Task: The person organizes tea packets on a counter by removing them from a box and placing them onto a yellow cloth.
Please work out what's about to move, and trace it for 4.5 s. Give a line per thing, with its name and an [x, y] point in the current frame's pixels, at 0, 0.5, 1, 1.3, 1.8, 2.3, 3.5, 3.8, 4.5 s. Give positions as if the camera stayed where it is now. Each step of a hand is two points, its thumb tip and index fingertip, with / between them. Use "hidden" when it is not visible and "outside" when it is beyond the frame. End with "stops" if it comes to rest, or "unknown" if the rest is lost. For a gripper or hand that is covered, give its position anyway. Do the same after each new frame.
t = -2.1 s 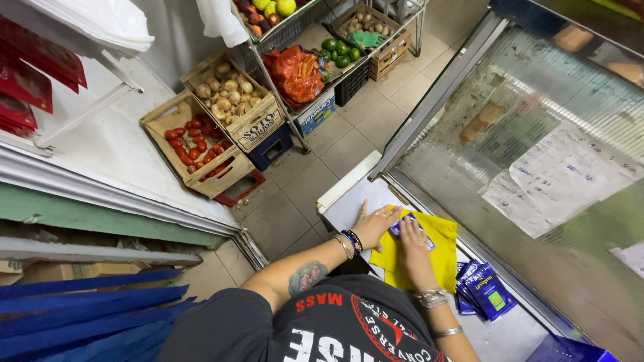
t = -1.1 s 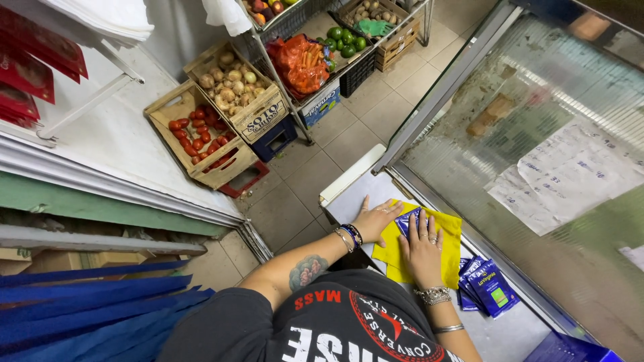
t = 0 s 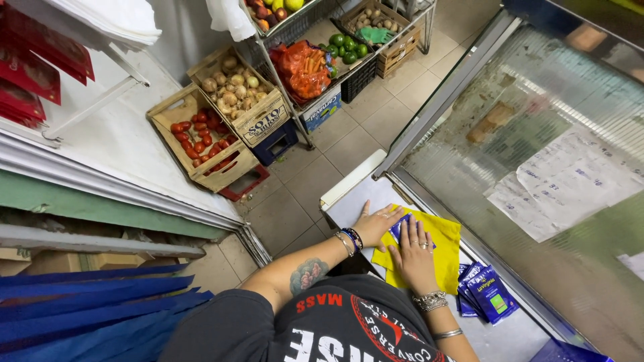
blue La Virginia sachet: [412, 233] [402, 242] [400, 246] [399, 248] [413, 234] [410, 232] [420, 230] [411, 232] [403, 252]
left hand: [385, 252]/[404, 210] [383, 256]/[404, 210] [386, 263]/[403, 213] [381, 267]/[401, 213] [382, 267]/[402, 213] [382, 266]/[405, 212] [382, 268]/[407, 213] [382, 267]/[407, 213] [376, 261]/[405, 215]
right hand: [387, 244]/[401, 222] [380, 259]/[384, 233] [381, 263]/[385, 236] [393, 263]/[392, 238] [402, 245]/[410, 223] [389, 238]/[396, 217] [405, 232]/[413, 212] [387, 240]/[399, 219] [379, 274]/[391, 242]

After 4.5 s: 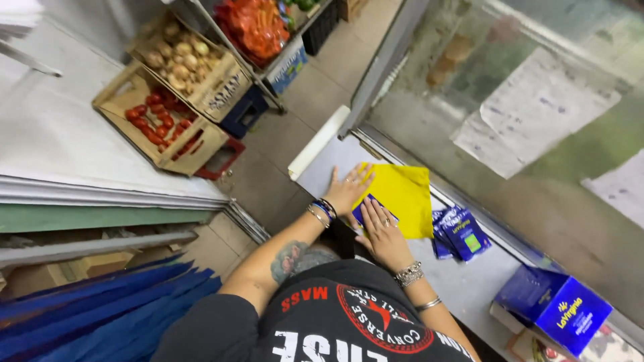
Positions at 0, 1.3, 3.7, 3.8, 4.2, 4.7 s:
blue La Virginia sachet: [374, 214] [395, 229] hidden hidden hidden hidden
left hand: [351, 226]/[374, 175] [356, 231]/[375, 177] [345, 224]/[362, 170] stops
right hand: [354, 239]/[362, 206] [383, 224]/[407, 207] unknown

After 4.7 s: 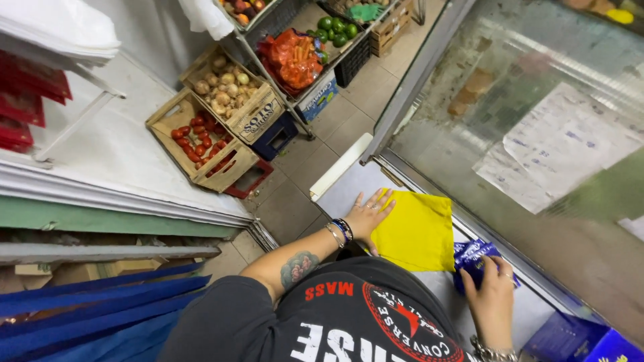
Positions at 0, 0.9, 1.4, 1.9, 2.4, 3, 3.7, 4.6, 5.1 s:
blue La Virginia sachet: [487, 268] [484, 262] [488, 256] [413, 221] [413, 220] [418, 217] [395, 237] [422, 234] [434, 243]
left hand: [376, 259]/[394, 201] [378, 255]/[398, 201] [388, 257]/[392, 216] [386, 241]/[390, 208] [392, 245]/[401, 202] [395, 251]/[412, 201] [407, 218]/[412, 199] [395, 243]/[414, 193] [399, 242]/[417, 196]
right hand: [463, 272]/[483, 257] [468, 282]/[503, 260] [495, 260]/[498, 252] [385, 227]/[404, 205] [394, 229]/[406, 207] [386, 239]/[411, 209] [408, 250]/[398, 236] [396, 248]/[408, 222] [439, 252]/[443, 235]

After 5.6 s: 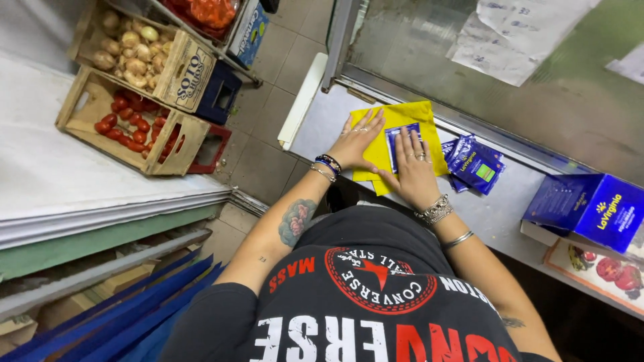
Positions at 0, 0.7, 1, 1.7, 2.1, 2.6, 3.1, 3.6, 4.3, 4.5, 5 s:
blue La Virginia sachet: [406, 148] [486, 226] [561, 252] [558, 233] hidden hidden hidden hidden hidden hidden hidden
blue La Virginia sachet: [478, 166] [478, 166] [478, 166] [478, 166] [478, 166] [478, 166] [477, 160] [394, 120] stops
left hand: [379, 174]/[385, 119] [383, 173]/[388, 118] [377, 168]/[378, 114] [379, 169]/[386, 117] [379, 170]/[386, 118] [377, 173]/[385, 120] [362, 164]/[367, 140] [354, 173]/[359, 142] [352, 169]/[353, 141] [353, 168]/[356, 139] [352, 163]/[357, 133]
right hand: [376, 171]/[396, 138] [483, 229]/[486, 220] [572, 263]/[576, 259] [560, 230]/[567, 233] [548, 228]/[546, 231] [484, 207]/[491, 195] [471, 182]/[499, 166] [388, 148]/[391, 120] [375, 150]/[373, 126] [378, 154]/[375, 134] [387, 152]/[383, 132]

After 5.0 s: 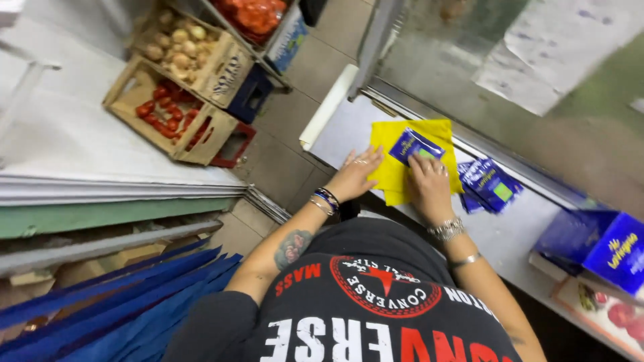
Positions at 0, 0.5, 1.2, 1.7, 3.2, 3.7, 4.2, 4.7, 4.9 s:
blue La Virginia sachet: [418, 151] [419, 152] [384, 155] [420, 160] [485, 273] [548, 281] [544, 265] hidden hidden
right hand: [411, 179]/[410, 158] [424, 165]/[420, 163] [378, 180]/[388, 158] [424, 186]/[438, 167] [498, 289]/[509, 282] [552, 295]/[560, 298] [545, 270]/[545, 270] [548, 267]/[548, 265] [518, 272]/[515, 272]

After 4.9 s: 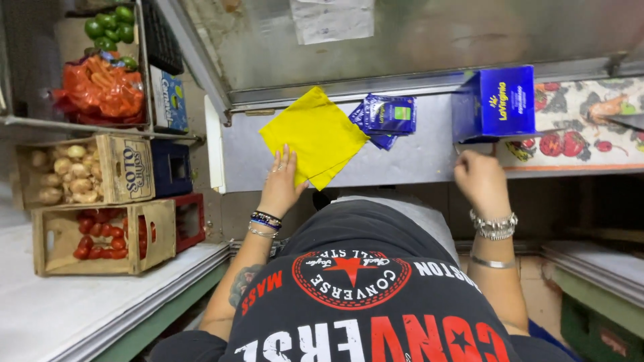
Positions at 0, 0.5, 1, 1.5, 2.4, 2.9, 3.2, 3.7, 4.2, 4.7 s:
blue La Virginia sachet: [390, 115] [394, 112] [296, 137] [303, 135] [291, 169] [290, 143] [297, 138] [324, 146] [405, 157] [475, 161]
left hand: [306, 185]/[293, 153] [306, 180]/[295, 161] [296, 174]/[272, 134] [293, 173]/[270, 136] [290, 173]/[266, 132] [292, 172]/[269, 134] [291, 171]/[269, 135] [291, 170]/[270, 133] [293, 167]/[275, 130] [294, 165]/[275, 130]
right hand: [458, 169]/[457, 170] [409, 124]/[407, 117] [309, 165]/[294, 139] [312, 151]/[293, 129] [325, 169]/[287, 167] [290, 167]/[272, 147] [294, 162]/[276, 143] [321, 185]/[307, 151] [417, 165]/[418, 155] [490, 149]/[498, 148]

